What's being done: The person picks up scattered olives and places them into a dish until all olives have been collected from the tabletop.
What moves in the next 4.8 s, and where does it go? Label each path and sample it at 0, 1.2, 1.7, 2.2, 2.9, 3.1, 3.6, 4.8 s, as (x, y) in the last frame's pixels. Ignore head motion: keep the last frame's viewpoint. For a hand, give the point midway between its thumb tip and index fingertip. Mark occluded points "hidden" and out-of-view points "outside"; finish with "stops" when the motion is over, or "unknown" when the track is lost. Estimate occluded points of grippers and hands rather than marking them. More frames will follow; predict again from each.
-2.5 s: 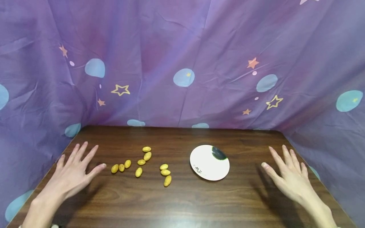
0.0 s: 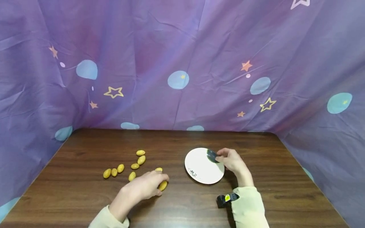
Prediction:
yellow olive: (163, 186) (177, 172) (192, 162) (205, 158) (213, 159) stops
left hand: (170, 187) (182, 173) (197, 163) (208, 158) (216, 158) (218, 160) (215, 162) (162, 163)

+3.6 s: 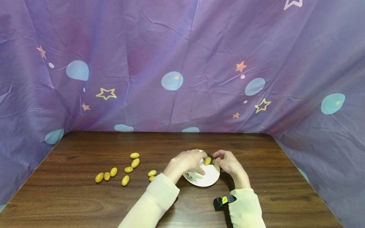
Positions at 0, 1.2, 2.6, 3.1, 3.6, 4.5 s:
yellow olive: (152, 173) (152, 173) (155, 170) (160, 168) (177, 161) (199, 156)
left hand: (210, 164) (156, 166) (160, 170) (165, 168) (182, 161) (203, 156)

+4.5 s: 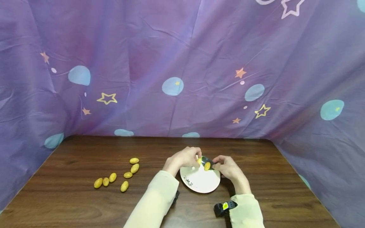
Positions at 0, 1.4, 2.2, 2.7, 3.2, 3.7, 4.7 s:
yellow olive: (154, 186) (154, 186) (154, 186) (154, 186) (155, 190) (155, 191) (177, 174)
left hand: (204, 161) (199, 164) (168, 174) (160, 188) (159, 190) (161, 190) (183, 175)

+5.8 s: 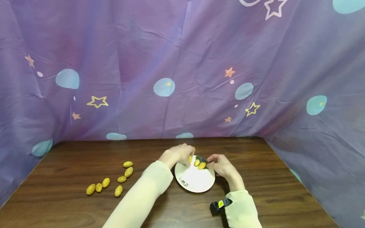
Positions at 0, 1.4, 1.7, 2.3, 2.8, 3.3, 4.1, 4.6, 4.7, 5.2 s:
yellow olive: (91, 189) (91, 189) (91, 189) (91, 189) (91, 189) (91, 189) (90, 187) (93, 186) (94, 185) (100, 180)
left hand: (195, 160) (189, 162) (174, 166) (129, 172) (106, 182) (102, 187) (101, 187) (104, 186) (105, 185) (112, 180)

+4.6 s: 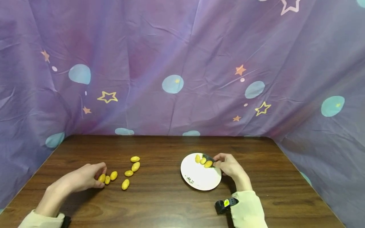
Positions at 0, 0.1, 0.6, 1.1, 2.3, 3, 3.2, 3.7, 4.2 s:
yellow olive: (102, 179) (102, 178) (109, 173) (127, 168) (182, 158) (192, 158) (193, 158) (193, 160) (193, 161)
left hand: (112, 179) (113, 179) (119, 174) (137, 169) (188, 160) (197, 160) (198, 160) (199, 160) (195, 161)

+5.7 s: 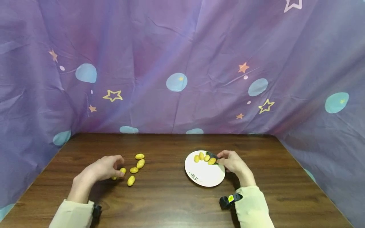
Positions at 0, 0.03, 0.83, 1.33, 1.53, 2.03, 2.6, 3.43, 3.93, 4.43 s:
yellow olive: (113, 178) (113, 178) (113, 174) (112, 174) (112, 174) (117, 168) (132, 166) (177, 161) (190, 159) (192, 158)
left hand: (131, 168) (130, 169) (121, 174) (119, 172) (118, 172) (124, 167) (139, 166) (182, 161) (195, 158) (196, 158)

